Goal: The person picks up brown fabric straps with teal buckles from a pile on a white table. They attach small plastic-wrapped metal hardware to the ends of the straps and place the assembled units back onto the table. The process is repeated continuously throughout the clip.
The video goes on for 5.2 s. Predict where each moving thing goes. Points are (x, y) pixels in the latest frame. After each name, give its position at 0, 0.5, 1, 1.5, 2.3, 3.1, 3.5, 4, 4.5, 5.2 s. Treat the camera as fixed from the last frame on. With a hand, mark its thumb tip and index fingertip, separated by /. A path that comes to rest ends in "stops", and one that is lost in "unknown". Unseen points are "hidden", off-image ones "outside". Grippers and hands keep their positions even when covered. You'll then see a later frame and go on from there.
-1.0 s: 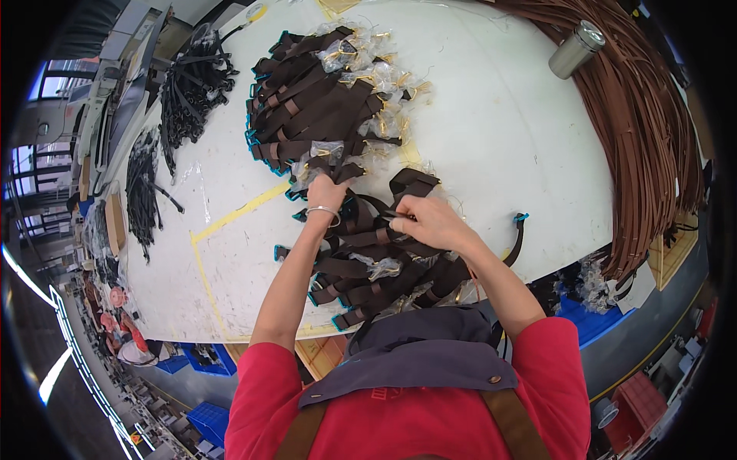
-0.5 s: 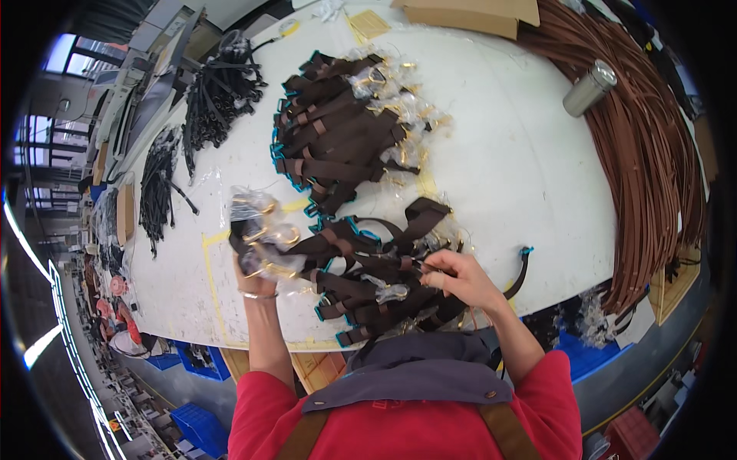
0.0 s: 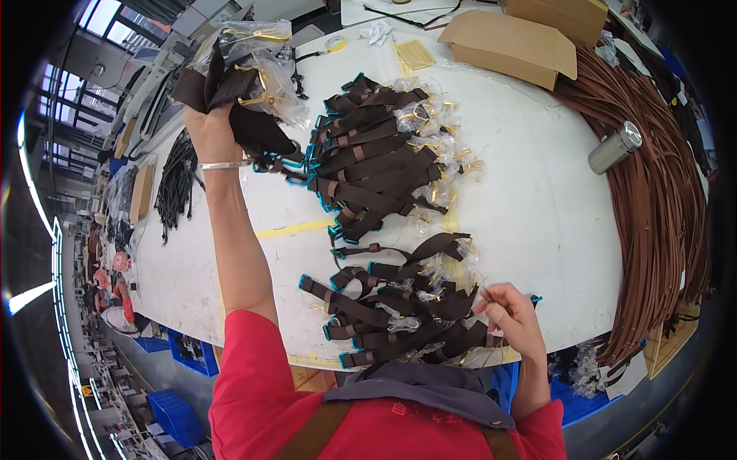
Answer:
bundle of brown straps with wrapped hardware: (240, 101) (298, 46) (386, 132) hidden hidden hidden hidden hidden hidden hidden
red thread snips: (487, 299) (520, 298) (530, 314) (477, 241) (440, 288) (467, 265) (403, 294) (417, 325) (486, 268) (397, 316)
small bunch of brown straps with teal buckles: (426, 250) (426, 250) (426, 250) (420, 233) (323, 222) (386, 257) (351, 248) (396, 232) (403, 250) (322, 229)
left hand: (225, 93)/(214, 71) (319, 36)/(310, 13) (410, 161)/(405, 145) (416, 240)/(422, 240) (343, 225)/(339, 220) (389, 265)/(385, 256) (355, 252)/(358, 229) (404, 249)/(401, 237) (397, 264)/(398, 252) (327, 221)/(326, 212)
right hand: (485, 305)/(481, 295) (515, 305)/(516, 297) (527, 316)/(525, 309) (480, 220)/(465, 224) (437, 286)/(431, 288) (467, 243)/(453, 248) (396, 278)/(382, 289) (423, 323)/(413, 323) (488, 248)/(471, 251) (400, 317)/(394, 317)

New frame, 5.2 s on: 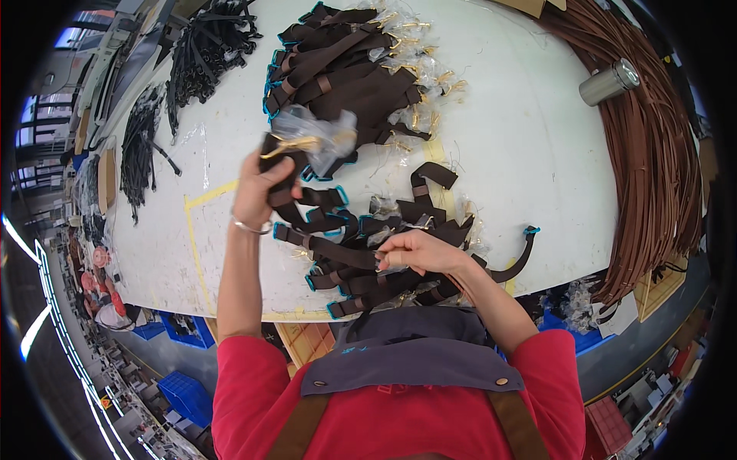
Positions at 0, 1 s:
red thread snips: (386, 256) (460, 237)
brown strap with teal buckle: (397, 225) (361, 214)
left hand: (292, 156)/(291, 147) (373, 226)/(374, 213)
right hand: (389, 258)/(382, 258) (452, 215)/(437, 217)

